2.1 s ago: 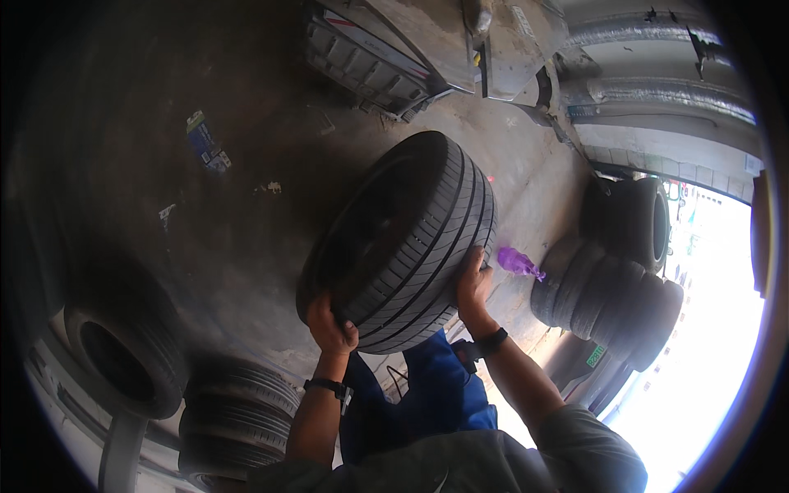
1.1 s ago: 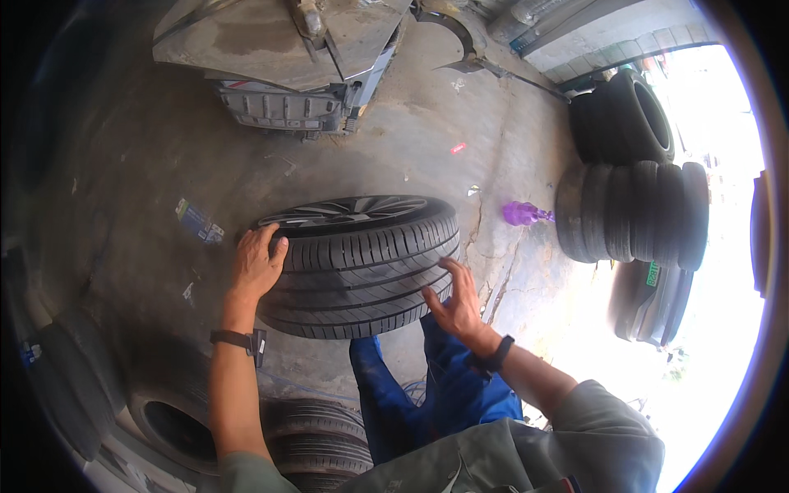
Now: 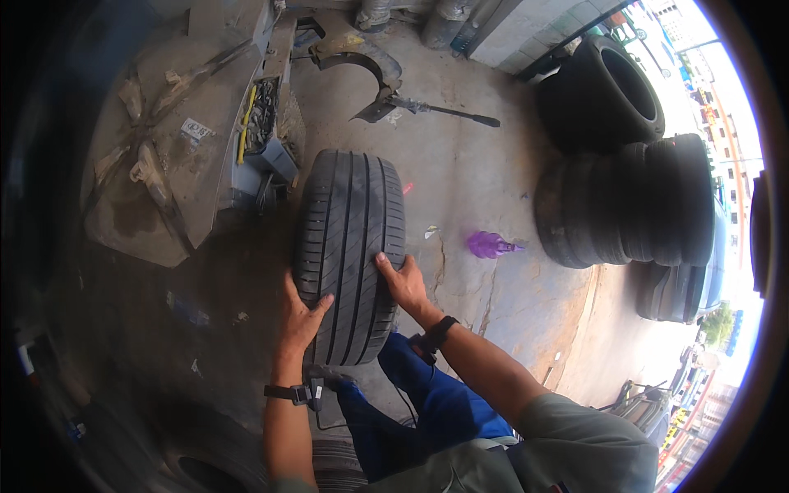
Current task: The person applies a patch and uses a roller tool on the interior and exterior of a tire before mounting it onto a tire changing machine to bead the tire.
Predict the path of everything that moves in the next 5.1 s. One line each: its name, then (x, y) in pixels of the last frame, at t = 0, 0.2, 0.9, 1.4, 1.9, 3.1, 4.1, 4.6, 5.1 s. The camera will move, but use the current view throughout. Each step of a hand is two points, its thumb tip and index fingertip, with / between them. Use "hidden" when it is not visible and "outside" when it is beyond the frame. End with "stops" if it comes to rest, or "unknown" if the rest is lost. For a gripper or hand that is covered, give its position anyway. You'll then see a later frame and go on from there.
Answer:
car wheel with black tire: (349, 253) (348, 223) (332, 185) (344, 172) (361, 151) (357, 145) (332, 188) (337, 188) (330, 152)
bead breaker arm with blade and lever handle: (407, 105) (407, 105) (407, 105) (407, 105) (424, 103) (408, 77) (429, 83) (432, 79) (406, 82)
left hand: (331, 297)/(289, 269) (325, 265)/(279, 246) (347, 235)/(332, 187) (362, 144)/(351, 112) (352, 148)/(344, 116) (364, 113)/(352, 91) (397, 111)/(370, 97) (397, 107)/(370, 93) (367, 117)/(349, 97)
right hand: (378, 254)/(400, 262) (378, 217)/(400, 225) (345, 173)/(363, 190) (370, 117)/(382, 130) (518, 93)/(516, 103) (472, 17)/(462, 21) (481, 42)/(488, 38) (485, 37)/(490, 39) (469, 27)/(462, 28)

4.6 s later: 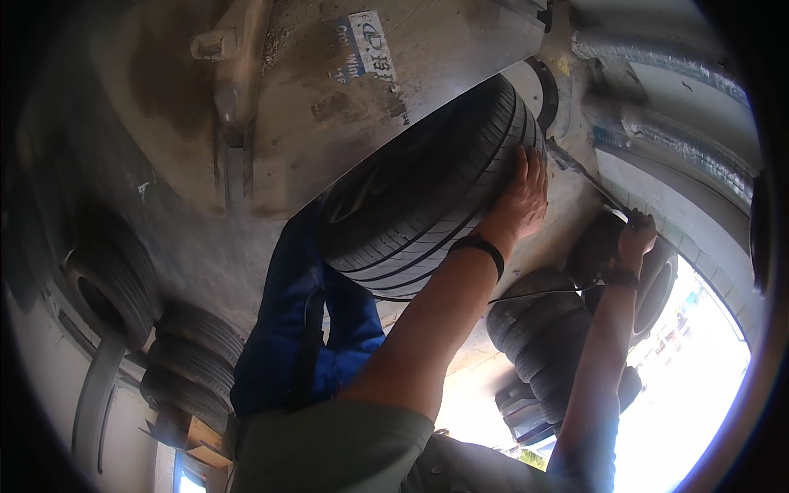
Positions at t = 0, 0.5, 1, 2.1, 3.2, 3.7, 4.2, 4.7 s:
car wheel with black tire: (429, 195) (465, 183) (477, 202) (481, 197) (468, 192) (467, 190) (455, 195) (456, 189)
bead breaker arm with blade and lever handle: (567, 160) (571, 159) (582, 178) (580, 174) (598, 200) (606, 211) (625, 159) (620, 153)
left hand: (543, 201)/(540, 163) (518, 181)/(525, 146) (500, 165)/(515, 138) (495, 169)/(514, 140) (483, 166)/(503, 137) (480, 163)/(502, 135) (479, 162)/(499, 135) (477, 156)/(498, 133)
right hand: (635, 210)/(634, 213) (639, 201)/(635, 193) (626, 177)/(622, 166) (619, 176)/(623, 169) (637, 207)/(626, 188) (641, 220)/(631, 190) (625, 179)/(609, 173) (604, 176)/(599, 168)

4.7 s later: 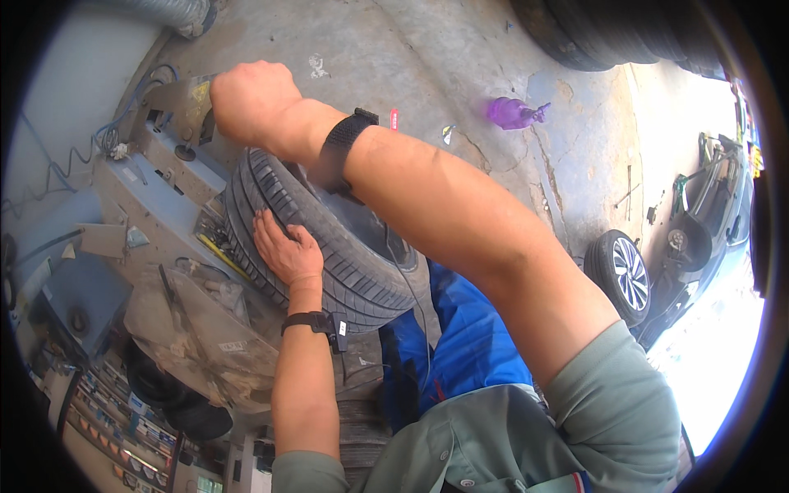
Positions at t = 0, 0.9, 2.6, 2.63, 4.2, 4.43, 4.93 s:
car wheel with black tire: (320, 243) (327, 227) (300, 198) (301, 196) (328, 210) (337, 208) (375, 189)
bead breaker arm with blade and lever handle: (200, 105) (282, 98) (327, 24) (329, 21) (319, 72) stops
left hand: (289, 225)/(265, 209) (285, 212)/(262, 196) (296, 227)/(267, 207) (296, 227)/(267, 206) (285, 251)/(260, 245) (345, 308)/(348, 294) (355, 264)/(366, 248)
right hand: (236, 113)/(236, 114) (259, 48)/(258, 50) outside outside (400, 215)/(391, 217) (416, 217)/(408, 223) (432, 211)/(429, 214)

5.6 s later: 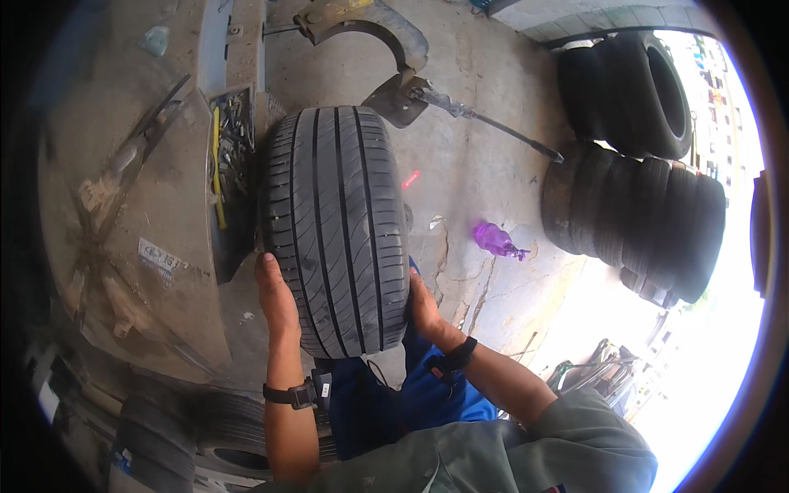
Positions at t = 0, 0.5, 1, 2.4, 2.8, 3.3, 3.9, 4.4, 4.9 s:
car wheel with black tire: (335, 230) (325, 225) (325, 230) (333, 232) (373, 211) (386, 202) (372, 203) stops
bead breaker arm with blade and lever handle: (440, 101) (440, 101) (440, 101) (440, 101) (440, 101) (432, 81) (424, 70) (428, 72) (430, 74)
left hand: (263, 252)/(272, 250) (242, 288)/(261, 279) unknown
right hand: (414, 266)/(392, 267) (380, 291)/(361, 298) (378, 302)/(363, 306) (400, 280)/(388, 267) (441, 241)/(442, 231) (554, 57)/(532, 64) outside/(501, 6) (533, 9)/(506, 22) (534, 14)/(510, 24)

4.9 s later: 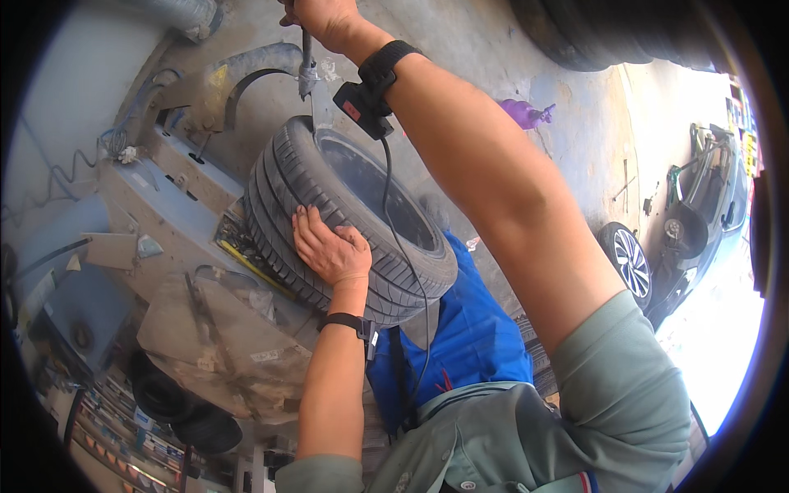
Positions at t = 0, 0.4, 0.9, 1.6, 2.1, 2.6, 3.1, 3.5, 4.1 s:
car wheel with black tire: (348, 224) (344, 226) (347, 223) (347, 231) (354, 244) (361, 240) (358, 229) (361, 228) (373, 233)
bead breaker arm with blade and lever handle: (307, 76) (305, 79) (306, 78) (302, 104) (221, 109) (239, 127) (307, 92) (324, 85) (342, 82)
left hand: (338, 227)/(311, 205) (338, 225)/(310, 205) (337, 227)/(310, 207) (339, 234)/(314, 213) (334, 233)/(314, 212) (324, 229)/(309, 207) (328, 243)/(312, 218) (324, 239)/(308, 215) (321, 237)/(306, 215)
right hand: outside/(281, 6) outside/(279, 8) outside/(277, 10) (262, 27)/(281, 60) (239, 106)/(249, 118) (217, 84)/(225, 88) (269, 17)/(282, 24) outside/(344, 11) (462, 140)/(467, 158)

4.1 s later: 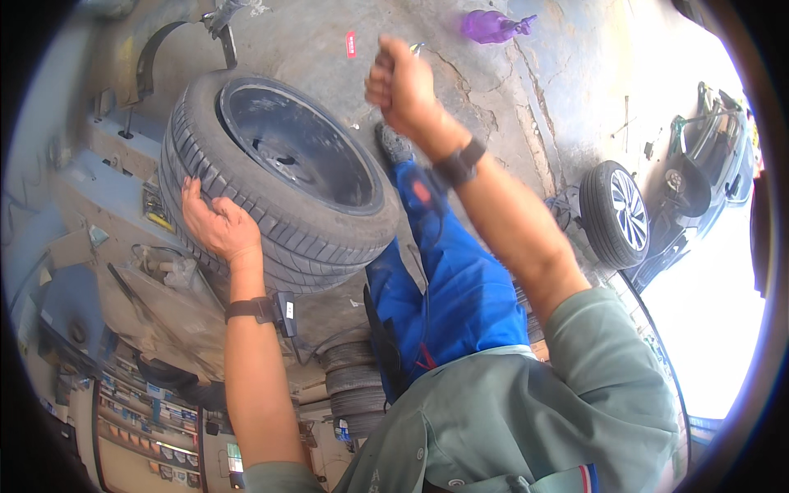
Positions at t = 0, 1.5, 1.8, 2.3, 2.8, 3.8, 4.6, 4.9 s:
car wheel with black tire: (279, 180) (275, 195) (263, 188) (308, 164) (340, 127) (297, 176) (244, 171) (242, 170)
bead breaker arm with blade and lever handle: (224, 17) (224, 17) (224, 17) (224, 17) (224, 17) (224, 17) (206, 19) (189, 19)
left hand: (216, 197)/(197, 174) (218, 216)/(206, 193) (281, 283)/(267, 268) (313, 269)/(319, 253) (340, 236)/(344, 223) (283, 244)/(302, 222) (204, 195)/(179, 190) (193, 169)/(166, 169)
right hand: (381, 48)/(391, 71) (332, 230)/(331, 216) (361, 218)/(353, 209) (389, 204)/(385, 204) (439, 187)/(425, 168) (361, 136)/(349, 151) unknown

